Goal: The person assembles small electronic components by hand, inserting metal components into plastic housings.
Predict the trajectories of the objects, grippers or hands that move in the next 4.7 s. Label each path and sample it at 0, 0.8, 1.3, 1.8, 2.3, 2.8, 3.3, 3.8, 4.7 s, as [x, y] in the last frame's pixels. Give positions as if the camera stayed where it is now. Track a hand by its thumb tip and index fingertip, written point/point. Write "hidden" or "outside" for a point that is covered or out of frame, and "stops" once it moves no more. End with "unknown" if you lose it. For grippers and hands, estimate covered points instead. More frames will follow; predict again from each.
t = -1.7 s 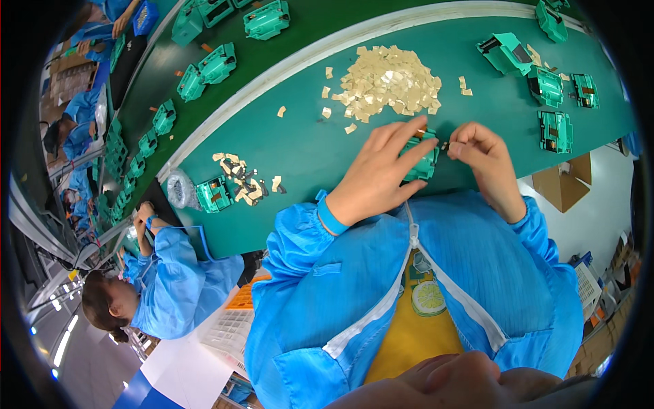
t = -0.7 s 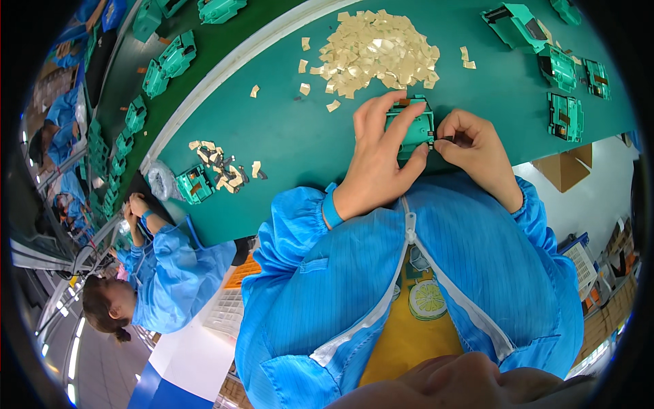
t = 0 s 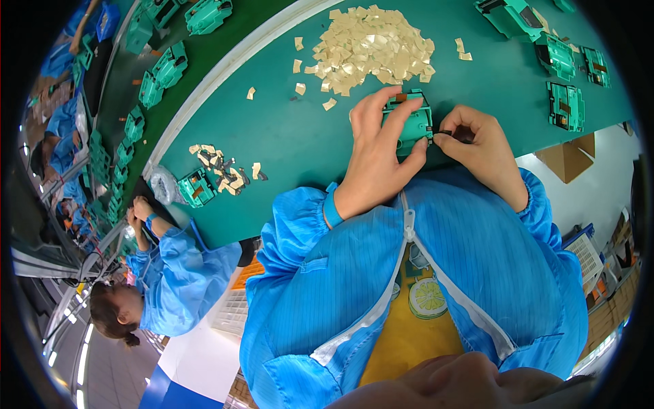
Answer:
green plastic housing: [410, 119] [426, 120] [430, 116] [432, 113] [440, 110] [445, 109] [456, 109] outside [197, 1]
small black flex component: [439, 134] [429, 142] [433, 141] [432, 137] [439, 133] [443, 132] [447, 132] hidden hidden
left hand: [417, 145]/[419, 104] [418, 159]/[418, 97] [412, 150]/[416, 99] [411, 146]/[417, 94] [419, 144]/[423, 90] [425, 141]/[426, 89] [428, 138]/[426, 82] [320, 101]/[276, 70] [274, 159]/[271, 156]
right hand: [439, 139]/[449, 139] [439, 145]/[442, 147] [439, 145]/[449, 144] [443, 143]/[449, 141] [450, 138]/[455, 138] [454, 136]/[459, 138] [457, 118]/[469, 103] outside [318, 112]/[312, 101]

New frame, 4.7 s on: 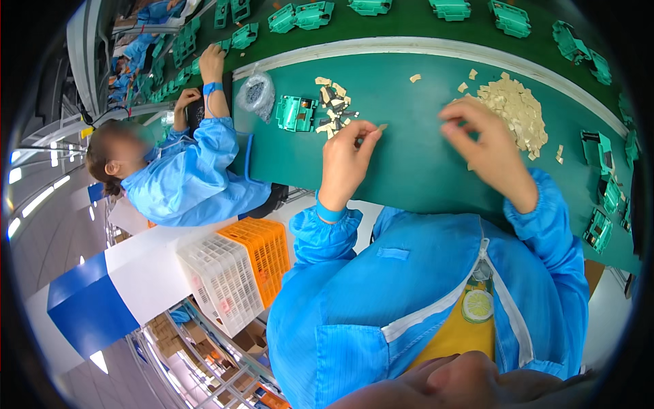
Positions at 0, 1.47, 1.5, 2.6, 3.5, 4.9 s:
green plastic housing: [568, 41] [568, 41] [568, 41] [568, 41] [568, 41] [529, 16]
small black flex component: [380, 128] [508, 134] [507, 136] [518, 134] [502, 138] hidden
left hand: [375, 137]/[374, 134] [497, 142]/[502, 134] [495, 140]/[499, 133] [514, 143]/[512, 138] [491, 144]/[496, 137] [486, 143]/[490, 137]
right hand: [446, 124]/[445, 115] [509, 145]/[509, 142] [509, 146]/[508, 142] [526, 139]/[525, 134] [508, 150]/[508, 141] unknown

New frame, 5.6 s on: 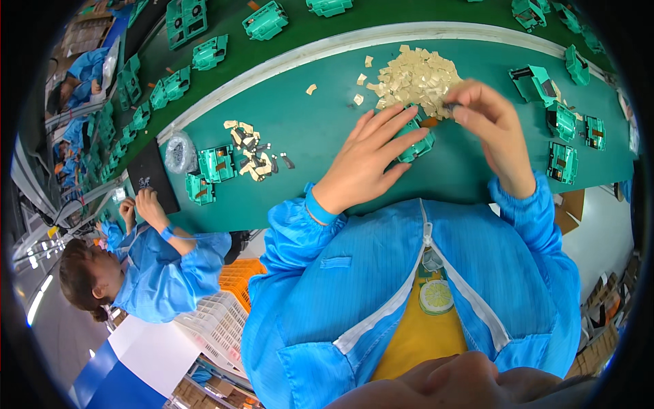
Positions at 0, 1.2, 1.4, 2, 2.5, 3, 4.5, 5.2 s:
green plastic housing: [414, 140] [426, 128] [428, 127] [434, 127] [436, 132] [445, 134] [366, 36] outside
small black flex component: [452, 106] [449, 154] [450, 154] [454, 152] [450, 150] [438, 161] hidden hidden
left hand: [408, 167]/[424, 135] [425, 161]/[439, 125] [428, 161]/[439, 125] [431, 158]/[440, 125] [433, 167]/[438, 120] [426, 171]/[435, 123] [402, 130]/[386, 83] [291, 160]/[282, 152]
right hand: [452, 115]/[453, 109] [445, 158]/[456, 158] [445, 157]/[456, 158] [450, 155]/[459, 158] [452, 151]/[458, 154] [448, 162]/[453, 166] [386, 38]/[392, 19] [405, 83]/[399, 69]

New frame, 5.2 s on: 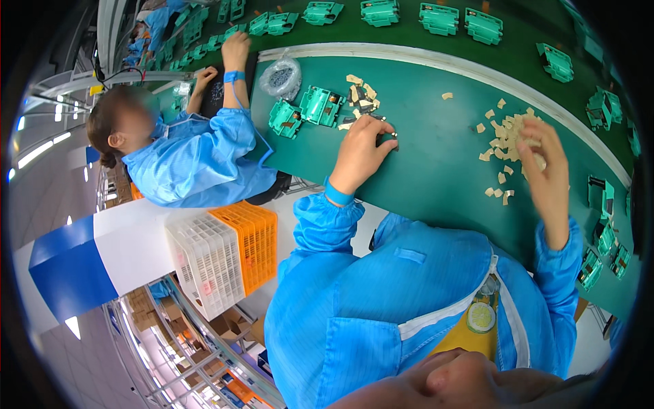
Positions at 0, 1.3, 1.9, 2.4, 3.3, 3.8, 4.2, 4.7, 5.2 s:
green plastic housing: [603, 107] [603, 107] [603, 107] [603, 107] [603, 107] [603, 107] [594, 92] [558, 205] [538, 215]
small black flex component: [392, 134] [537, 182] [536, 174] [535, 170] [534, 174] [534, 153] [527, 170] [513, 194] [555, 203]
left hand: [392, 143]/[388, 132] [526, 179]/[539, 173] [511, 142]/[514, 138] [525, 178]/[528, 170] [522, 177]/[528, 172] [522, 151]/[526, 148] [521, 147]/[523, 144] [507, 193]/[518, 185] [496, 229]/[526, 217]
right hand: [523, 141]/[523, 128] [538, 191]/[535, 182] [541, 186]/[539, 176] [541, 180]/[543, 173] [541, 181]/[543, 175] [551, 150]/[552, 154] [574, 99]/[575, 97] [540, 187]/[526, 128] [555, 208]/[557, 202]

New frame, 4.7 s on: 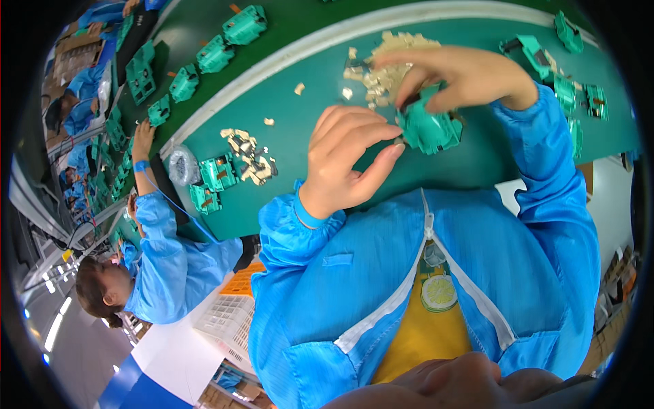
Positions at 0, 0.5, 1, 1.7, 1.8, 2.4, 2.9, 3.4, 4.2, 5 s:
green plastic housing: [430, 123] [434, 145] [432, 132] [436, 131] [437, 131] [440, 131] [452, 132] [449, 132] [455, 130] outside
small black flex component: [399, 139] [463, 106] [463, 147] [462, 148] [462, 148] [462, 143] [454, 154] [451, 157] [452, 156] hidden
left hand: [394, 142]/[394, 128] [425, 174]/[446, 141] [436, 157]/[444, 119] [439, 156]/[446, 117] [440, 155]/[447, 118] [442, 160]/[445, 117] [441, 172]/[444, 118] [430, 166]/[436, 120] [436, 166]/[440, 119] [395, 120]/[382, 88]
right hand: [433, 105]/[376, 61] [466, 112]/[466, 104] [460, 151]/[470, 152] [457, 151]/[468, 153] [457, 152]/[468, 153] [463, 148]/[469, 150] [462, 155]/[466, 159] [459, 160]/[466, 161] [460, 159]/[473, 159] outside

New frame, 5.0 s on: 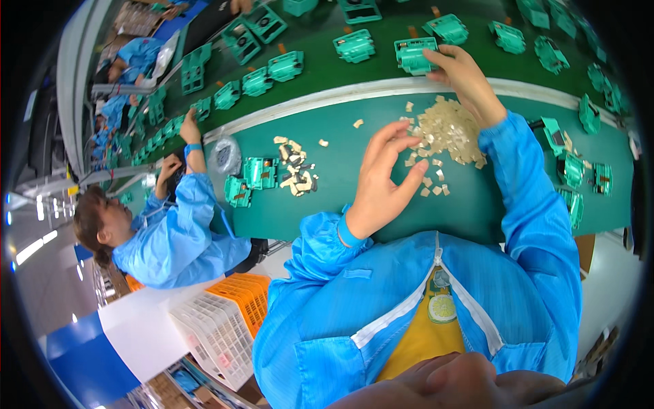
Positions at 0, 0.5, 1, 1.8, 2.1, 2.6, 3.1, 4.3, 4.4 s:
green plastic housing: [415, 55] [394, 46] stops
small black flex component: hidden hidden [313, 166] [459, 164] [469, 166] [471, 177] [463, 176] [461, 164] [460, 165]
left hand: [422, 168]/[418, 141] [304, 182]/[300, 180] [324, 177]/[317, 177] [447, 169]/[451, 157] [452, 163]/[456, 150] [451, 179]/[460, 170] [451, 179]/[459, 170] [453, 171]/[452, 165] [450, 172]/[451, 167]
right hand: [426, 52]/[434, 52] [423, 63]/[435, 51] [440, 167]/[439, 158] [466, 169]/[456, 171] [463, 173]/[452, 168] [475, 171]/[467, 179] [467, 181]/[462, 177] [468, 175]/[469, 169] [467, 177]/[467, 172]

